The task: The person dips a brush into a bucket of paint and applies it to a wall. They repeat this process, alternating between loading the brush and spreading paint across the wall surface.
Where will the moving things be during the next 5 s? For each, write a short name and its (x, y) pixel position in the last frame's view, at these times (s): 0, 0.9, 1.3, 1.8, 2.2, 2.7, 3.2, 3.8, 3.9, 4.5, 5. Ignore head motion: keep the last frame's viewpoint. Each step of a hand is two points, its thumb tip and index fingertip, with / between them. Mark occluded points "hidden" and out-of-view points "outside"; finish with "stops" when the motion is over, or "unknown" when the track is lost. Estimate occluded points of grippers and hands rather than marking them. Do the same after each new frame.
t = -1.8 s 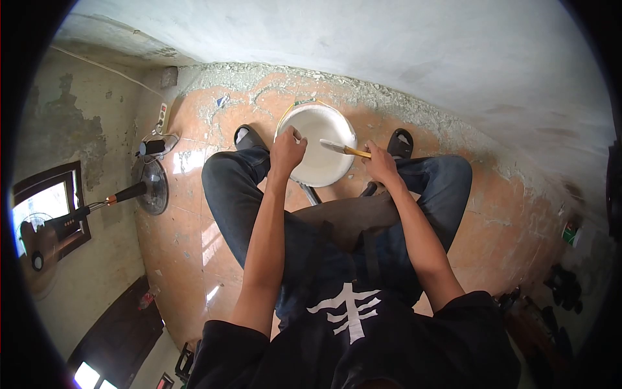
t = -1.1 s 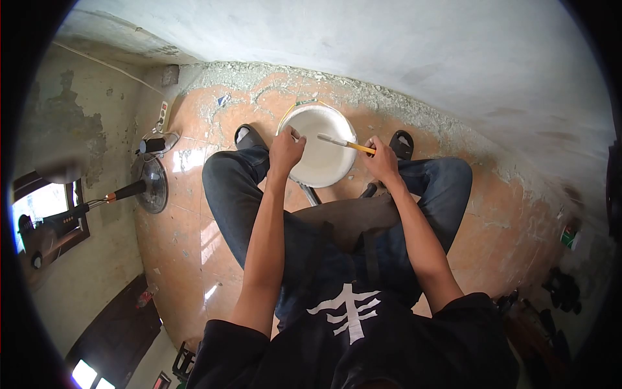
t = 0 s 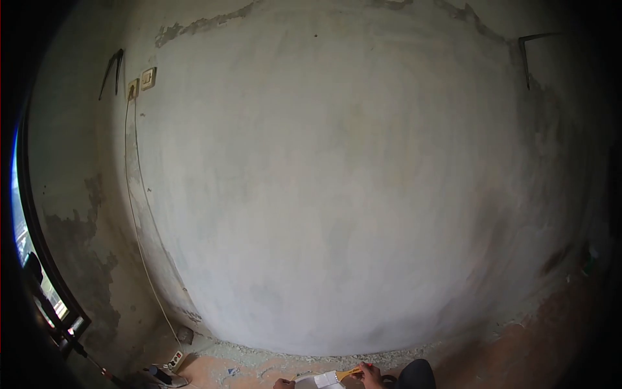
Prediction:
paintbrush with yellow and orange handle: (340, 375) (371, 193) (358, 95) (339, 156) (331, 169) (342, 94) (371, 199) (371, 151) (374, 175) (395, 105) (396, 219)
left hand: (294, 380)/(291, 383) (296, 378)/(295, 381) (306, 382)/outside (307, 384)/outside (309, 384)/outside (310, 385)/outside (312, 388)/outside stops
right hand: (363, 363)/(357, 368) (409, 179)/(399, 186) (364, 97)/(368, 93) (341, 176)/(345, 167) (333, 172)/(339, 167) (345, 105)/(349, 98) (373, 202)/(376, 197) (378, 165)/(380, 158) (381, 190)/(381, 184) (400, 119)/(401, 111) (401, 231)/(403, 224)

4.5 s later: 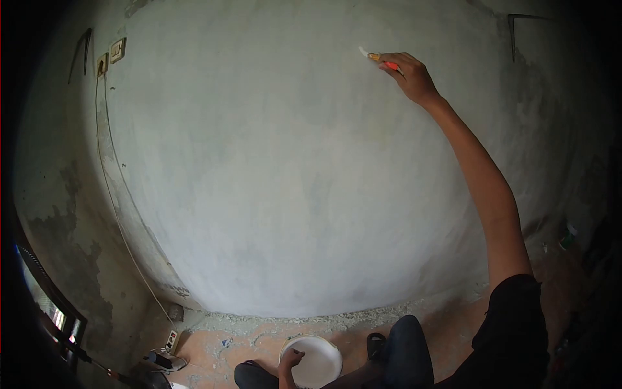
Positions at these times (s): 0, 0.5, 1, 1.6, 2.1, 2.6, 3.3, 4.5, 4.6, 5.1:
paintbrush with yellow and orange handle: (377, 58) (378, 173) (390, 72) (398, 144) (391, 81) (406, 60) (382, 117) (402, 125) (406, 139) (395, 114)
right hand: (382, 72)/(384, 65) (383, 184)/(385, 178) (394, 66)/(395, 65) (407, 149)/(407, 143) (392, 64)/(394, 69) (440, 48)/(432, 51) (390, 110)/(392, 106) (410, 138)/(411, 134) (415, 149)/(419, 144) (398, 104)/(402, 96)

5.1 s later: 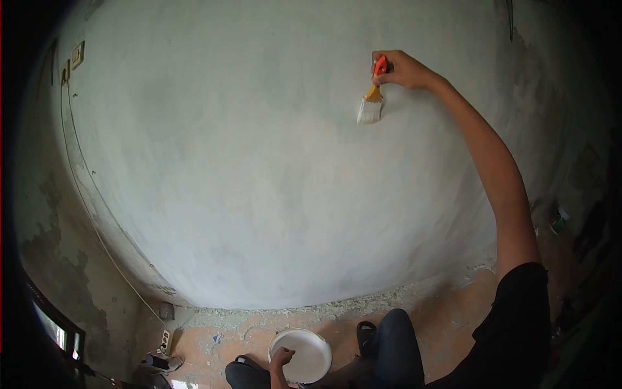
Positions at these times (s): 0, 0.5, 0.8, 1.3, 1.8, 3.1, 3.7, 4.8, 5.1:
paintbrush with yellow and orange handle: (374, 93) (383, 12) (397, 12) (385, 144) (368, 26) (297, 107) (284, 23) (283, 145) (347, 258)
right hand: (379, 81)/(384, 72) outside (402, 21)/(408, 13) (394, 145)/(403, 140) (375, 32)/(383, 27) (308, 126)/(308, 126) (290, 38)/(297, 32) (297, 162)/(298, 161) (353, 261)/(352, 255)

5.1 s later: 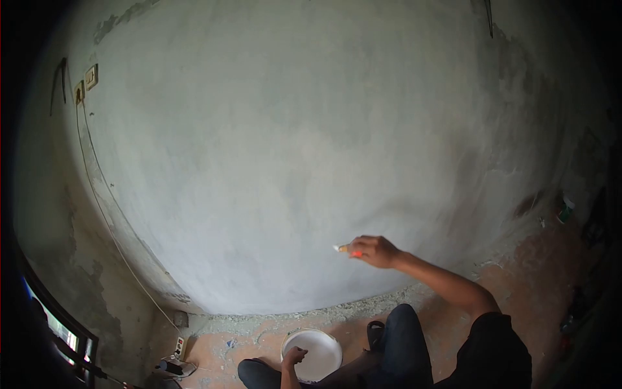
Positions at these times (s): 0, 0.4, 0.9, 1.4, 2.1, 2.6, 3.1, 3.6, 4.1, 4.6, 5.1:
paintbrush with yellow and orange handle: (346, 250) (384, 73) (389, 118) (368, 263) (319, 311) (343, 290) (408, 176) (373, 38) (371, 83) (381, 137) (382, 117)
right hand: (352, 252)/(351, 247) (388, 64)/(390, 60) (396, 132)/(397, 127) (392, 266)/(389, 266) (340, 318)/(348, 315) (364, 295)/(355, 296) (412, 198)/(407, 191) (381, 59)/(383, 48) (378, 109)/(375, 95) (397, 160)/(391, 146) (404, 107)/(394, 108)

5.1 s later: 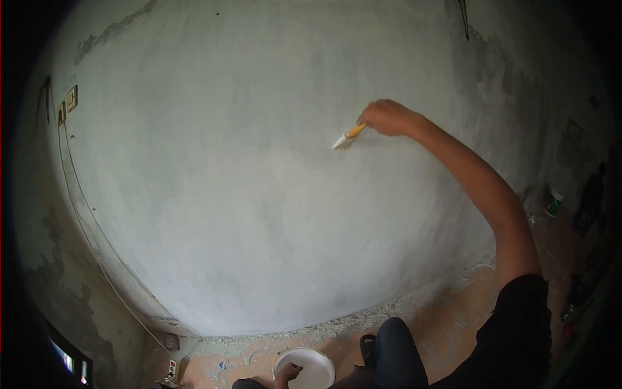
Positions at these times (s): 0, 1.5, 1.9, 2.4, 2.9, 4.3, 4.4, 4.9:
paintbrush with yellow and orange handle: (353, 132) (362, 69) (369, 91) hidden hidden (333, 360) stops
right hand: (375, 120)/(365, 121) (383, 65)/(379, 63) (386, 104)/(381, 96) unknown

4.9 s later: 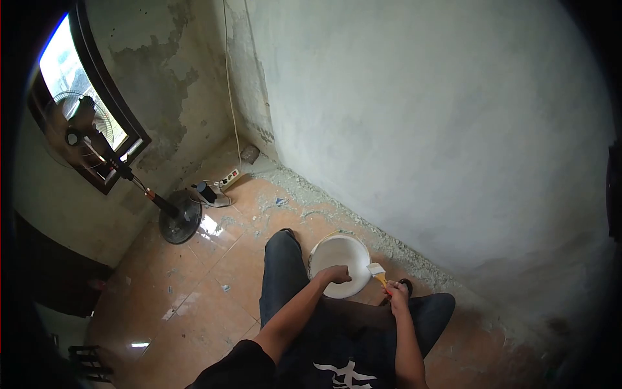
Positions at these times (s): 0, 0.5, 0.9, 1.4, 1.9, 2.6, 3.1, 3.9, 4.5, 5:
paintbrush with yellow and orange handle: (381, 278) (380, 280) (359, 280) (361, 281) (343, 273) (360, 269) (363, 282) (362, 280) (358, 271) (348, 277)
left hand: (351, 278)/(345, 275) (329, 238)/(323, 234) (328, 224)/(320, 220) (333, 227)/(325, 223) (339, 220)/(331, 219) (335, 224)/(327, 223) (334, 223)/(326, 221) (338, 227)/(331, 225) (362, 273)/(351, 286) (349, 282)/(342, 288)
right hand: (388, 285)/(388, 283) (389, 284)/(388, 282) (370, 282)/(369, 283) (366, 283)/(368, 283) (348, 275)/(350, 275) (370, 276)/(370, 274) (371, 290)/(372, 286) (369, 293)/(371, 290) (356, 278)/(351, 285) (398, 288)/(404, 286)

